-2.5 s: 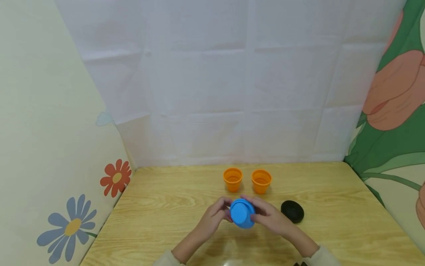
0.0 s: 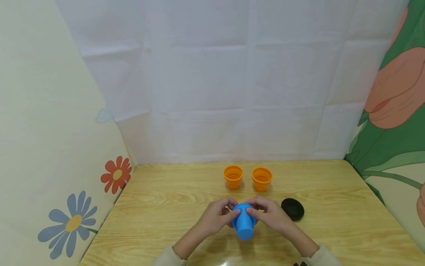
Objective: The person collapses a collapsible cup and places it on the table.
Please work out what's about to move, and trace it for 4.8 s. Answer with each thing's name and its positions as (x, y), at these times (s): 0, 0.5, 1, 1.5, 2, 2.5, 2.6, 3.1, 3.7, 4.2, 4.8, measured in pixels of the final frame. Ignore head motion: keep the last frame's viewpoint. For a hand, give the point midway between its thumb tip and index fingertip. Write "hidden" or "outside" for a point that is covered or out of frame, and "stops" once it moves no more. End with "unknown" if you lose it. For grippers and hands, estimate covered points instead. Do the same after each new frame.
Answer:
blue collapsible cup: (244, 220) (244, 218) (244, 216) (243, 218) (243, 220) (243, 215) (243, 214) (239, 209) (241, 209) stops
left hand: (226, 206) (225, 206) (225, 205) (226, 209) (226, 211) (225, 205) (224, 204) (221, 200) stops
right hand: (231, 205) (231, 204) (232, 202) (231, 205) (230, 208) (230, 203) (231, 201) (232, 197) stops

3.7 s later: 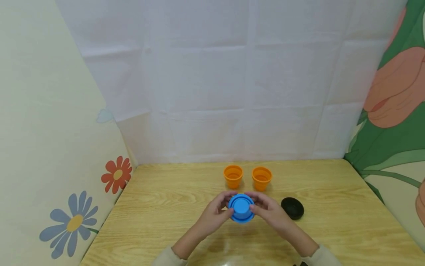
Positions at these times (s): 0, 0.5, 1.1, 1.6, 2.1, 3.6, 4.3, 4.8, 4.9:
blue collapsible cup: (241, 208) (240, 205) (241, 205) (242, 218) (239, 205) (242, 219) stops
left hand: (222, 199) (222, 196) (223, 198) (223, 201) (218, 195) (227, 207) stops

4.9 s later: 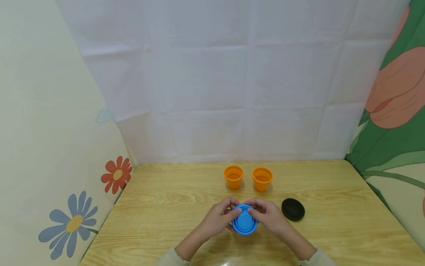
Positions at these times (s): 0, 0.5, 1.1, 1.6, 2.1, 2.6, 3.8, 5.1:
blue collapsible cup: (244, 219) (243, 218) (244, 215) (243, 210) (247, 211) (252, 213) (256, 211) (261, 217)
left hand: (228, 206) (225, 205) (225, 207) (225, 209) (228, 215) (231, 216) (232, 205) (233, 198)
right hand: (231, 204) (232, 205) (235, 204) (239, 201) (239, 203) (242, 202) (247, 202) (254, 196)

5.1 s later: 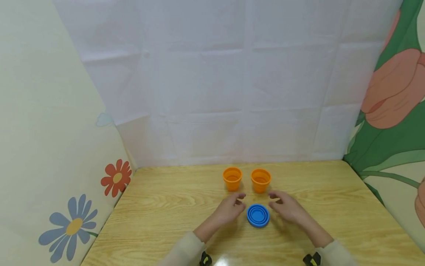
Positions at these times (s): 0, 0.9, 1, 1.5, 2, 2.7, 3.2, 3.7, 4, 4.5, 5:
orange collapsible cup: (260, 180) (260, 180) (261, 180) (262, 185) (255, 195) (248, 213) (251, 215) (247, 212) (244, 208) (247, 208) (243, 205)
left hand: (232, 199) (242, 181) (243, 180) (243, 178) (239, 184) (231, 200) (229, 205) (227, 204) (225, 200) (227, 203) (224, 199)
right hand: (253, 197) (251, 181) (251, 181) (251, 179) (246, 186) (238, 201) (239, 204) (238, 201) stops

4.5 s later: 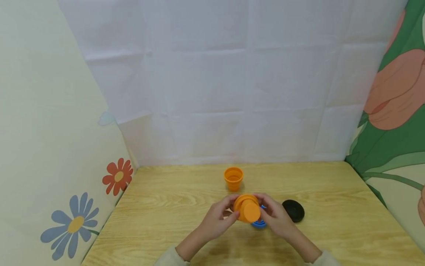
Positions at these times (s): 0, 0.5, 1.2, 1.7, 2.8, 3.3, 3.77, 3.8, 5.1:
orange collapsible cup: (247, 208) (243, 205) (244, 205) (242, 203) (242, 205) (243, 214) (241, 205) (240, 206) (246, 224)
left hand: (228, 203) (224, 199) (227, 202) (225, 199) (224, 200) (223, 199) (217, 196) (217, 197) (228, 211)
right hand: (239, 200) (236, 201) (236, 200) (236, 199) (234, 198) (235, 201) (235, 199) (235, 199) (233, 207)

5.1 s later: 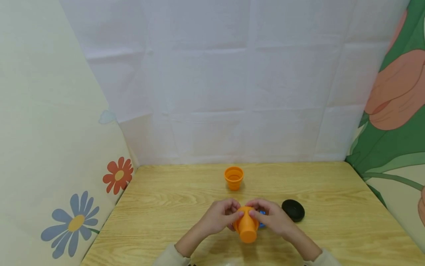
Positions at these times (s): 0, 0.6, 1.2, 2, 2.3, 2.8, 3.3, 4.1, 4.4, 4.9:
orange collapsible cup: (246, 223) (245, 219) (245, 217) (245, 219) (245, 221) (244, 215) (244, 208) (243, 204) stops
left hand: (229, 211) (228, 206) (227, 207) (228, 210) (229, 212) (227, 206) (225, 199) stops
right hand: (233, 206) (233, 203) (234, 202) (232, 207) (231, 210) (233, 203) (235, 201) (234, 198) stops

